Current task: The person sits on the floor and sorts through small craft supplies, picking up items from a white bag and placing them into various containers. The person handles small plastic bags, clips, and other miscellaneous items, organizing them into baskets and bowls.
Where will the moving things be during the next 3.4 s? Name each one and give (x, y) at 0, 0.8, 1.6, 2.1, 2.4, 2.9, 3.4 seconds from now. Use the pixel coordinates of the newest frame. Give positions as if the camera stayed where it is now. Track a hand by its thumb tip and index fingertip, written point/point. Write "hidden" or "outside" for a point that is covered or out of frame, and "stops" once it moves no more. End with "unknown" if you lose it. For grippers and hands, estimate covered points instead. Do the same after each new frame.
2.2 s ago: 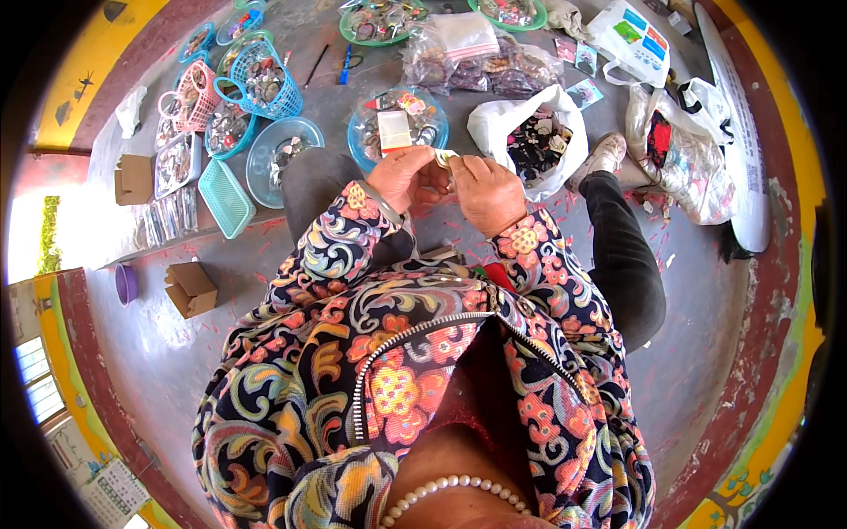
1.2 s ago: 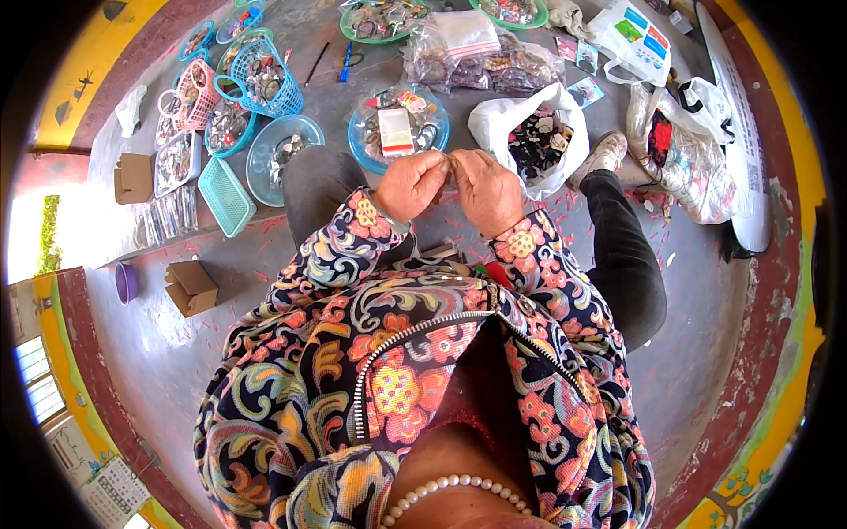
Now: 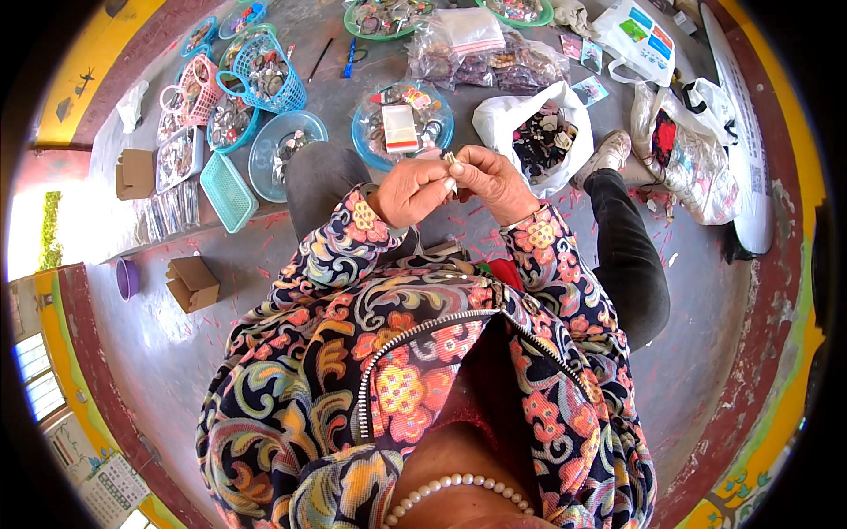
left hand: (448, 181)/(451, 191) (460, 181)/(453, 181) (442, 166)/(453, 175) (422, 152)/(429, 160) (434, 159)/(436, 170) (440, 166)/(450, 176) (441, 154)/(447, 165)
right hand: (456, 167)/(457, 178) (467, 167)/(470, 181) (469, 162)/(461, 171) (469, 161)/(462, 159) (458, 182)/(452, 165) (452, 189)/(466, 180) (461, 173)/(468, 171)

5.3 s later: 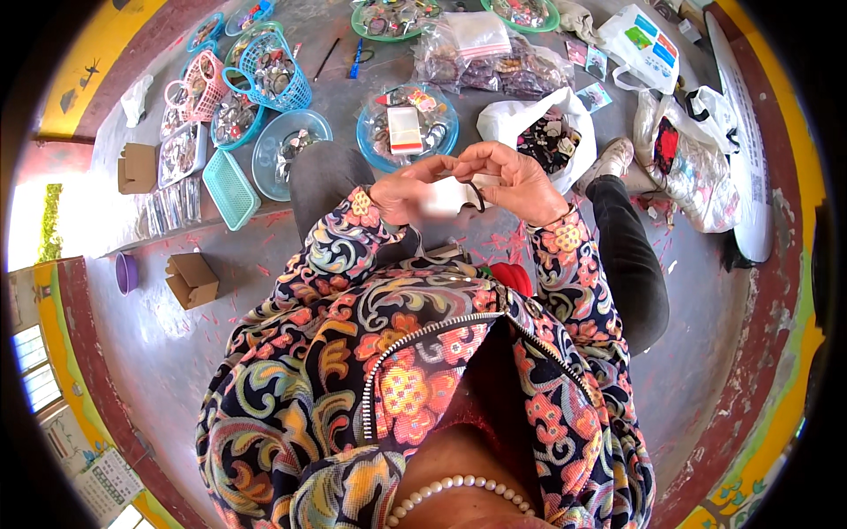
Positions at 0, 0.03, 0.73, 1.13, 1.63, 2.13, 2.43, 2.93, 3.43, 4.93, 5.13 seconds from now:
black hair tie with pink bow: (476, 197) (477, 197) (472, 194) (462, 192) (439, 196) (483, 195) (543, 166) hidden hidden hidden hidden
white folded paper tag: (453, 194) (453, 195) (460, 196) (483, 181) (556, 162) (697, 198) hidden hidden hidden hidden hidden
white plastic bag of hair ties: (540, 140) (540, 140) (540, 140) (540, 140) (540, 140) (540, 140) (540, 140) (541, 138) (527, 124) (517, 124) (517, 124)
left hand: (435, 187)/(469, 168) (435, 187)/(468, 168) (444, 190)/(452, 175) (461, 203)/(462, 188) (448, 188)/(446, 183) (488, 186)/(485, 184) (540, 154)/(540, 151) (491, 145)/(495, 141) (461, 104)/(463, 100) (483, 132)/(482, 135) (483, 135)/(482, 136)
right hand: (484, 193)/(465, 161) (484, 193)/(465, 161) (486, 189)/(474, 166) (481, 182)/(472, 164) (559, 166)/(546, 149) (699, 201)/(702, 189) (643, 190)/(643, 178) (631, 198)/(631, 193) (616, 199)/(616, 185) (602, 213)/(607, 206) (599, 212)/(603, 207)

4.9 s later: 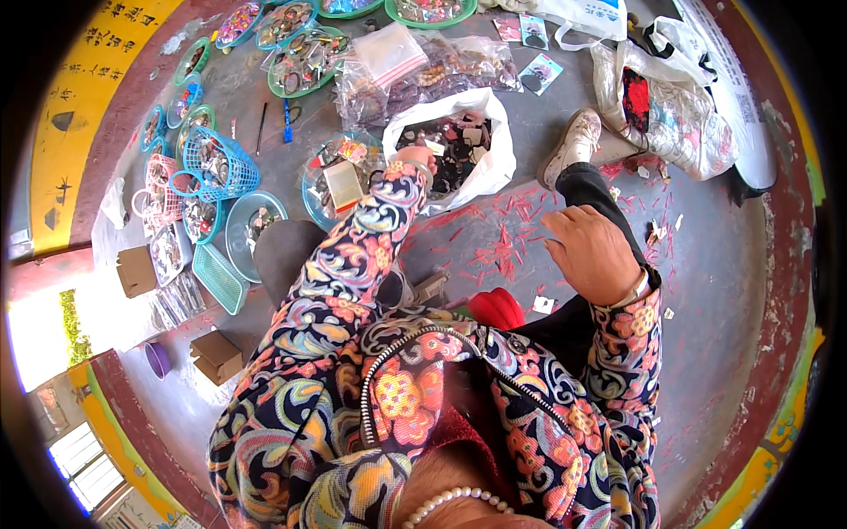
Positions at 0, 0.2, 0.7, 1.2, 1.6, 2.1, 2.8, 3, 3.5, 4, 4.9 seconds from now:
bundle of hair ties on a card: (435, 149) (437, 156) (455, 186) (489, 214) (485, 213) (495, 211) (487, 212) (487, 215) (493, 219) (490, 209) (488, 206)
left hand: (431, 153)/(432, 157) (426, 163)/(427, 163) (427, 183)/(433, 181) (433, 183)/(445, 187) (469, 214)/(483, 203) (484, 231)/(488, 208) (488, 229)/(486, 200) (489, 233)/(487, 199) (493, 239)/(489, 203) (488, 233)/(481, 210) (484, 230)/(488, 200)
right hand: (556, 242)/(559, 232) (552, 240)/(557, 232) (524, 240)/(523, 204) (514, 213)/(501, 197) (510, 211)/(502, 194) (496, 222)/(508, 190) (502, 226)/(503, 193) (505, 230)/(502, 197) (509, 226)/(503, 200) (505, 226)/(505, 183) (498, 224)/(509, 223)

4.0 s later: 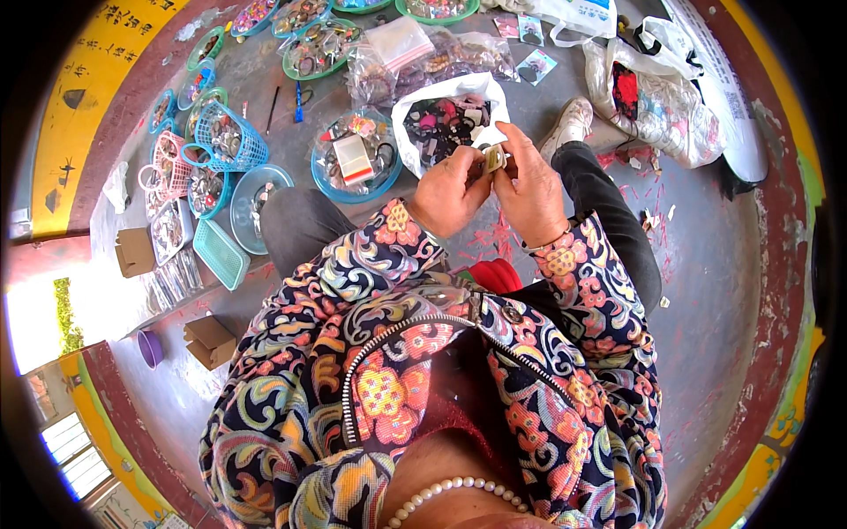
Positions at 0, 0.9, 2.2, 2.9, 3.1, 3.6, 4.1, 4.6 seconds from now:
bundle of hair ties on a card: (491, 156) (488, 157) (481, 157) (485, 155) (482, 155) (487, 170) (482, 185) (484, 188)
left hand: (489, 180)/(483, 159) (485, 182)/(488, 152) (449, 144)/(462, 147) (466, 161)/(474, 145) (466, 158)/(473, 147) (471, 192)/(477, 142) (469, 211)/(481, 168) (467, 210)/(469, 182)
right hand: (505, 170)/(503, 129) (498, 172)/(508, 173) (494, 169)/(495, 170) (490, 166)/(486, 168) (497, 161)/(491, 161) (500, 175)/(505, 182) (499, 185)/(498, 184) (496, 185)/(500, 187)

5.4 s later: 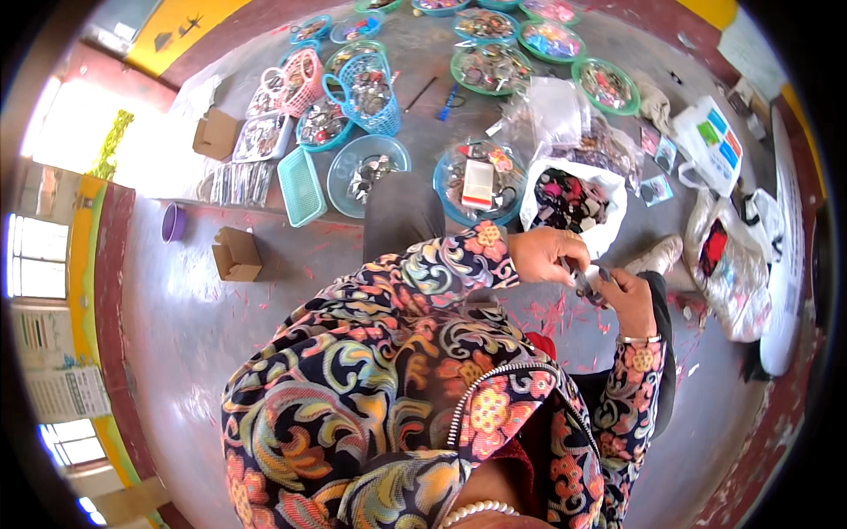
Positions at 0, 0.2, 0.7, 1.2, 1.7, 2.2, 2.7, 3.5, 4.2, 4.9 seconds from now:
bundle of hair ties on a card: (592, 283) (589, 273) (596, 271) (619, 263) (612, 260) (603, 257) (599, 255) (595, 254) (593, 249) (590, 246)
single gray hair tie: hidden (573, 268) (575, 265) (569, 202) hidden hidden hidden hidden hidden hidden
stack of clear zip bags: (549, 111) (549, 111) (549, 111) (549, 111) (549, 111) (549, 111) (554, 110) (549, 99) (562, 103) (570, 110)
left hand: (566, 280)/(579, 268) (567, 267)/(573, 258) (559, 255)/(569, 250) (564, 200)/(567, 193) (500, 126)/(490, 119) (502, 130)/(500, 133) (539, 96)/(537, 92) (534, 114)/(502, 109) (534, 99)/(529, 95) (567, 102)/(554, 85)
right hand: (598, 278)/(594, 280) (603, 273)/(595, 274) (609, 271)/(604, 274) (631, 261)/(621, 260) (622, 261)/(613, 262) (615, 259)/(608, 260) (610, 256)/(600, 258) (608, 253)/(598, 256) (606, 250)/(597, 253) (603, 246)/(594, 252)

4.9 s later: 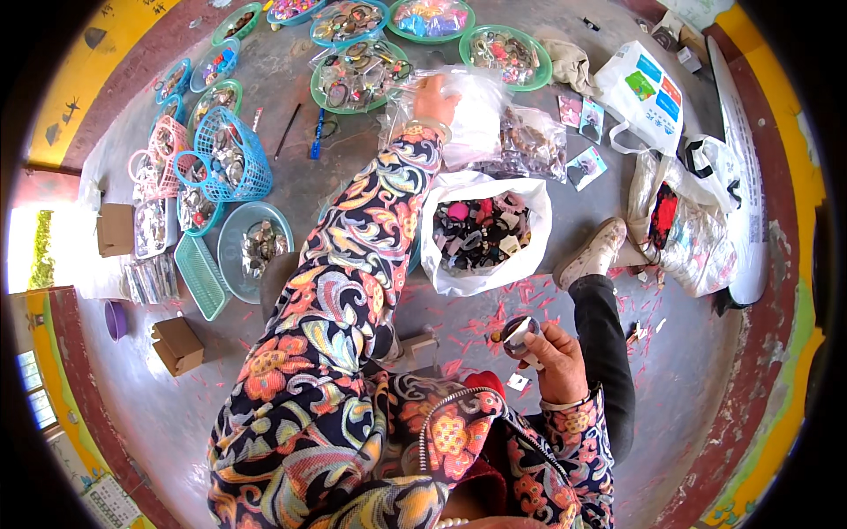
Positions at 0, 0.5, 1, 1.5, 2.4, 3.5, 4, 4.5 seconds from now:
bundle of hair ties on a card: (519, 336) (515, 338) (515, 344) (514, 348) (503, 335) (496, 343) stops
stack of clear zip bags: (466, 116) (477, 119) (495, 140) (512, 152) (321, 155) (345, 151) stops
blue scissors: (319, 132) (319, 132) (319, 132) (319, 132) (319, 132) (319, 132) (315, 137) (298, 136)
left hand: (459, 98)/(438, 79) (462, 115)/(440, 101) (478, 139)/(469, 130) (498, 164)/(491, 156) (326, 152)/(321, 151) (330, 156)/(327, 149) (303, 152)/(301, 152) (315, 158)/(310, 162)
right hand: (532, 336)/(523, 341) (531, 336)/(517, 338) (529, 345)/(517, 344) (528, 348)/(516, 346) (515, 336)/(507, 338) (509, 342)/(500, 341) (508, 338)/(499, 338) (503, 342)/(496, 345)

